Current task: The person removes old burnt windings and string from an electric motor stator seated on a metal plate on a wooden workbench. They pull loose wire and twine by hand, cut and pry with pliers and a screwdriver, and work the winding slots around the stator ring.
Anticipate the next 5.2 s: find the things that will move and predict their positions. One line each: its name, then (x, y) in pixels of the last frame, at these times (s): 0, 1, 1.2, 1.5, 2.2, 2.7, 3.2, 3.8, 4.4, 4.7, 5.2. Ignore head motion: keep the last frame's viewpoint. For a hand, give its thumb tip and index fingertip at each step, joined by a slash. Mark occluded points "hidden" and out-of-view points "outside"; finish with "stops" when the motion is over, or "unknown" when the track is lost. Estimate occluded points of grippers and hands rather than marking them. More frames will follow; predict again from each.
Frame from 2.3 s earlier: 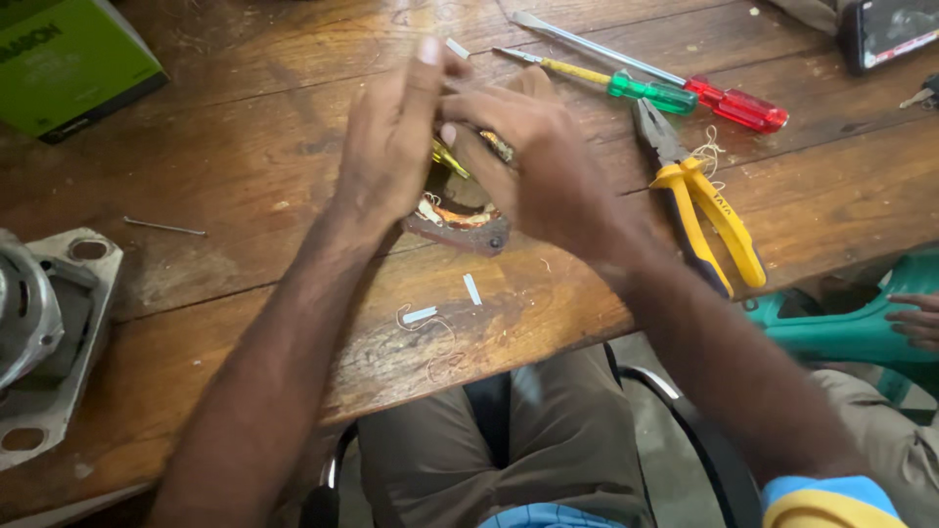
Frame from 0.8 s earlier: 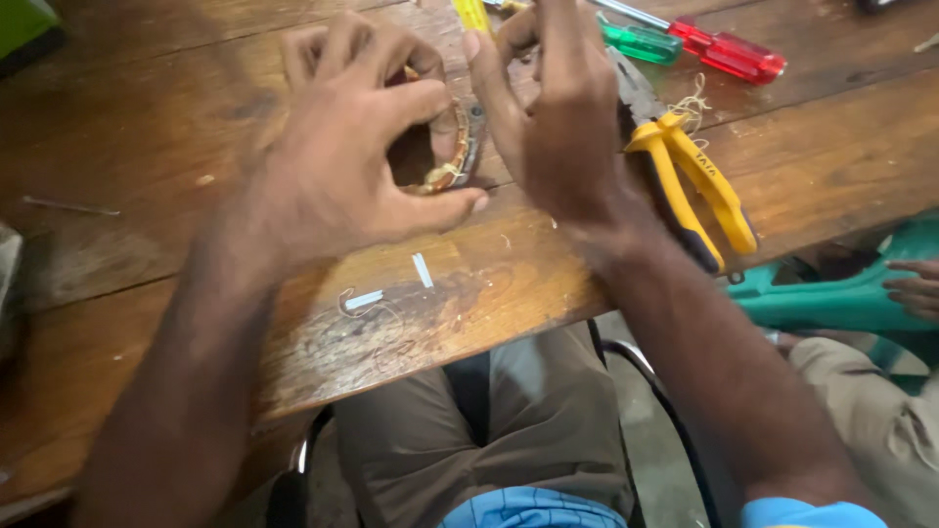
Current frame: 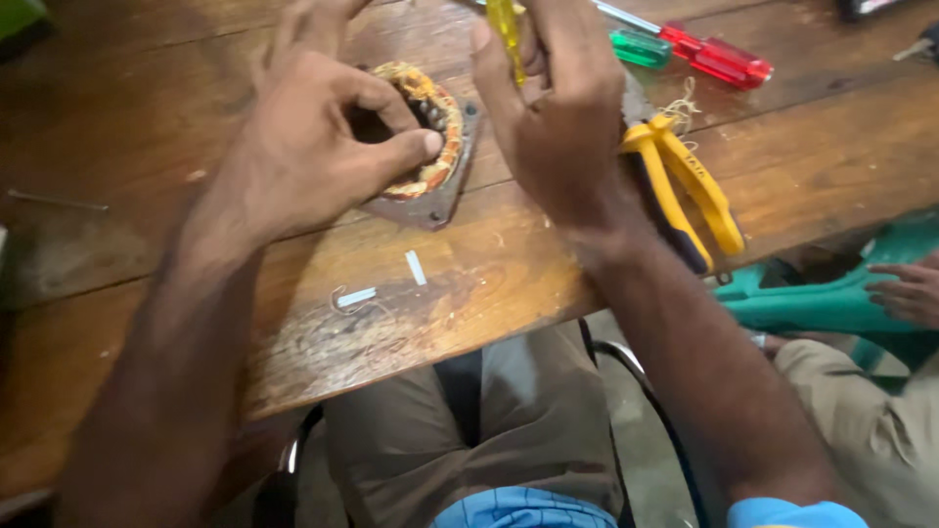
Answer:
motor stator with copper windings: (408, 139) (402, 138) (405, 138) (407, 143) (410, 155) (409, 158) (401, 163) (403, 161) (413, 171) stops
small yellow tester screwdriver: (505, 26) (548, 161) (546, 165) (546, 171) (537, 179) (537, 181) (465, 240) (528, 216) (532, 244) (525, 246) (496, 209)
left hand: (416, 155)/(409, 140) (422, 149)/(407, 139) (423, 141)/(408, 134) (425, 128)/(412, 130) (423, 125)/(424, 127) (425, 124)/(431, 131) (424, 110)/(435, 124) (428, 109)/(426, 127) (435, 115)/(419, 160) (430, 116)/(422, 150) (430, 112)/(430, 127)
right hand: (486, 31)/(511, 13) (579, 155)/(618, 137) (587, 150)/(621, 130) (587, 147)/(613, 132) (582, 157)/(594, 144) (575, 160)/(579, 151) (442, 124)/(465, 115) (521, 233)/(530, 199) (521, 245)/(521, 224) (513, 251)/(507, 225) (466, 190)/(493, 164)

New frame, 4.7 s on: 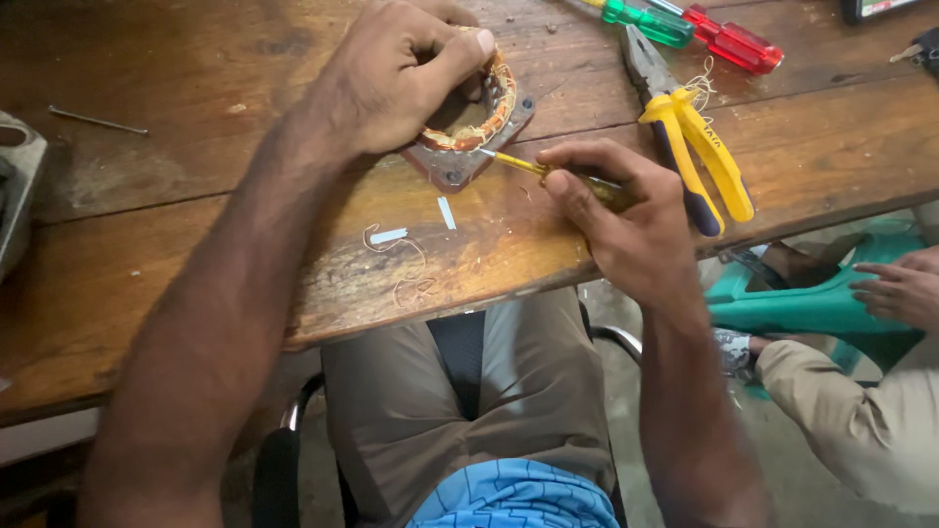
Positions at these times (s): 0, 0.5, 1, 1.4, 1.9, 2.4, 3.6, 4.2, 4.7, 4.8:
small yellow tester screwdriver: (560, 176) (541, 131) (473, 132) (559, 177) (531, 202) (528, 209) (522, 165) (518, 177) (517, 180) (527, 178)
length of cream binding twine: hidden hidden hidden hidden hidden hidden hidden (469, 125) (464, 111) (463, 97)
left hand: (484, 40)/(468, 82) (485, 35)/(476, 61) (467, 77)/(468, 85) (471, 133)/(467, 116) (462, 113)/(448, 118) (457, 105)/(439, 113) (480, 103)/(467, 111) (455, 119)/(453, 126) (463, 76)/(458, 92) (457, 48)/(450, 68)
right hand: (549, 179)/(544, 158) (516, 109)/(542, 87) (415, 204)/(463, 98) (519, 126)/(533, 118) (491, 161)/(487, 133) (489, 179)/(483, 158) (472, 157)/(496, 100) (478, 155)/(490, 110) stops

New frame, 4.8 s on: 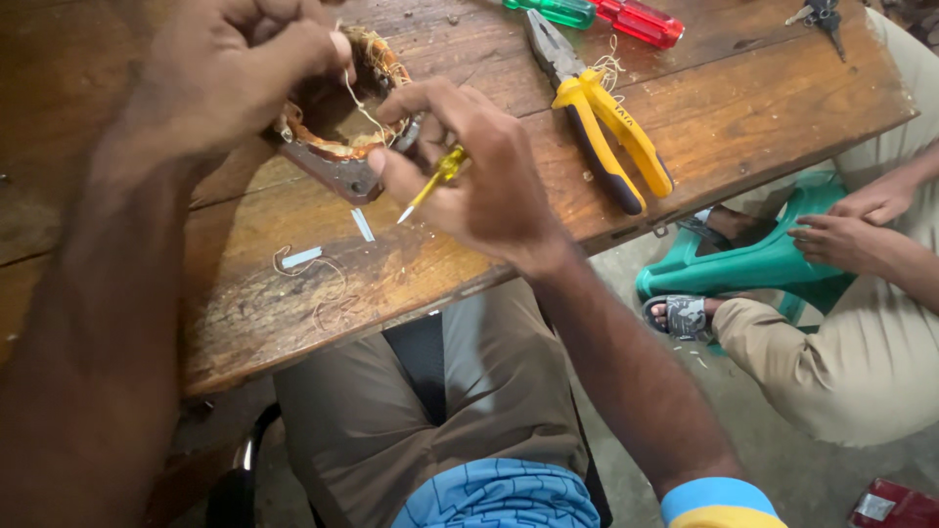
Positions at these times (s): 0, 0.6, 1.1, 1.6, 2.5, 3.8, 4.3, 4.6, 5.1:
motor stator with copper windings: (346, 109) (350, 109) (358, 111) (377, 111) (380, 115) (372, 112) stops
small yellow tester screwdriver: (439, 177) (466, 174) (455, 190) (461, 194) (463, 224) (485, 152) (476, 152) (460, 162) (457, 162)
length of cream binding twine: (357, 100) (412, 97) (395, 153) (404, 145) (396, 156) (451, 55) (419, 82) (409, 73) (402, 77)
left hand: (339, 48)/(337, 71) (372, 175)/(392, 84) (413, 177)/(395, 51) (423, 166)/(417, 51) (404, 176)/(418, 54) (417, 130)/(398, 50) (400, 141)/(362, 148) (395, 129)/(359, 141) (398, 125)/(352, 140)
right hand: (378, 156)/(385, 114) (405, 126)/(404, 115) (390, 166)/(402, 158) (394, 153)/(415, 144) (395, 179)/(403, 154) (440, 87)/(433, 81) (434, 74)/(435, 72) (417, 78)/(429, 82) (412, 82)/(419, 69)

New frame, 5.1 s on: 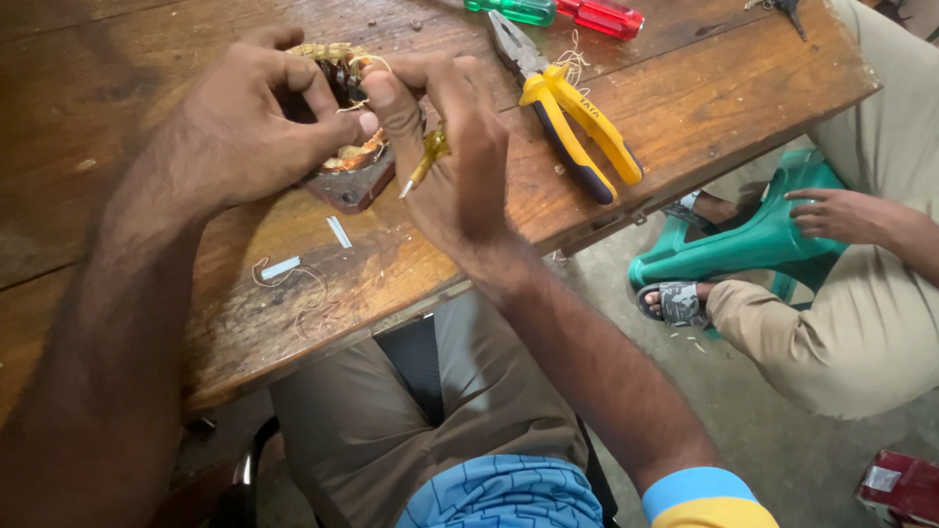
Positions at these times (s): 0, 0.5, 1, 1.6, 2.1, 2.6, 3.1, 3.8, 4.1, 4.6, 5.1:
motor stator with copper windings: (340, 120) (340, 120) (340, 122) (348, 125) (349, 128) (346, 130) (345, 129) (358, 132) (358, 134) (344, 132) (348, 131)
small yellow tester screwdriver: (427, 158) (402, 165) (402, 151) (405, 122) (407, 118) (398, 128) (404, 134) (395, 121) (404, 125) (403, 130) (426, 129)
length of cream binding twine: (367, 81) (292, 51) (285, 71) (339, 72) (323, 62) (306, 52) (304, 41) (322, 57) (322, 63) (305, 48) (367, 68)
left hand: (369, 128)/(326, 146) (329, 45)/(309, 65) (374, 52)/(357, 75) (389, 69)/(375, 84) (395, 68)/(369, 87) (368, 45)/(357, 73) (347, 37)/(351, 60) (371, 56)/(373, 82) (379, 55)/(379, 83) (361, 52)/(355, 78) unknown
right hand: (374, 84)/(382, 71) (346, 104)/(353, 78) (350, 118)/(380, 40) (373, 118)/(375, 49) (378, 102)/(387, 66) (358, 100)/(382, 43) (339, 104)/(362, 47) (371, 103)/(373, 47) (378, 104)/(388, 77) (362, 99)/(378, 61) (380, 74)/(390, 66)

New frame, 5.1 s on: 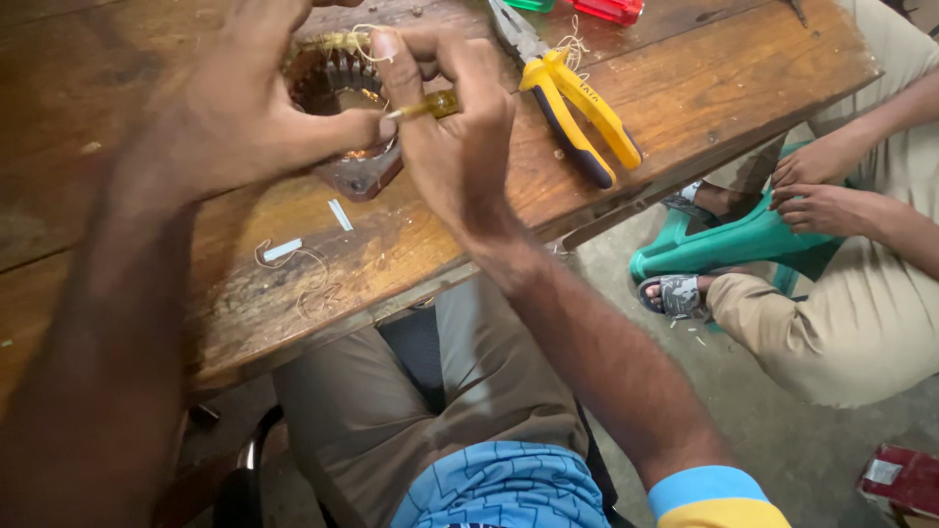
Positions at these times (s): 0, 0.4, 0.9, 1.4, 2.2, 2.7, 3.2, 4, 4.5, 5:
small yellow tester screwdriver: (428, 106) (424, 115) (420, 121) (434, 126) (422, 119) (421, 117) (464, 79) (466, 151) (457, 150) (467, 156)
length of cream binding twine: (370, 44) (371, 25) (367, 34) (388, 50) (370, 54) (369, 58) (336, 63) (333, 51) (342, 55) (342, 62)
right hand: (383, 50)/(393, 43) (385, 48)/(394, 61) (381, 54)/(395, 75) (390, 63)/(396, 70) (376, 62)/(385, 67) (372, 64)/(382, 62) (410, 33)/(476, 31) (439, 146)/(451, 141) (420, 149)/(437, 146) (419, 161)/(436, 158)

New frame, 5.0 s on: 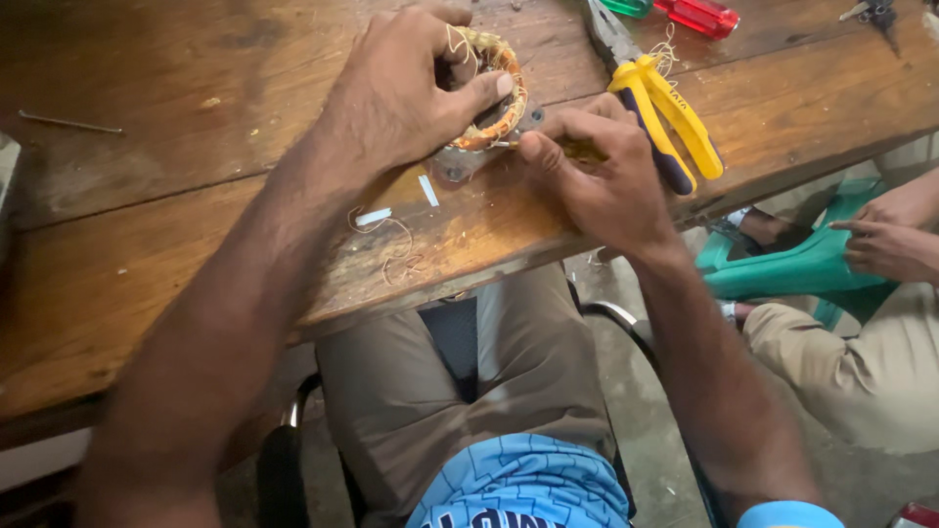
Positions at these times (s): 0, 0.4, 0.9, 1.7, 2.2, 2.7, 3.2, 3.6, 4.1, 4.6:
motor stator with copper windings: (469, 97) (463, 104) (459, 110) (467, 112) (468, 108) (461, 106) (487, 124) (483, 115) (501, 107) (504, 111)
small yellow tester screwdriver: (565, 148) (556, 150) (538, 147) (514, 96) (572, 176) (557, 169) (561, 214) (578, 229) (605, 196) (548, 139)
length of cream binding twine: (461, 47) (457, 53) (452, 65) (453, 64) (452, 63) (480, 79) (515, 99) (591, 152) (561, 184) (627, 52)
left hand: (498, 89)/(449, 95) (492, 96)/(454, 99) (491, 112)/(484, 84) (484, 98)/(476, 91) (495, 73)/(487, 77) unknown
right hand: (519, 148)/(531, 147) (517, 161)/(550, 151) (507, 156)/(541, 148) (501, 35)/(522, 50) (530, 169)/(552, 163) (524, 124)/(535, 97) (522, 172)/(519, 170) (572, 132)/(555, 139) (586, 156)/(563, 174) (590, 17)/(563, 51)

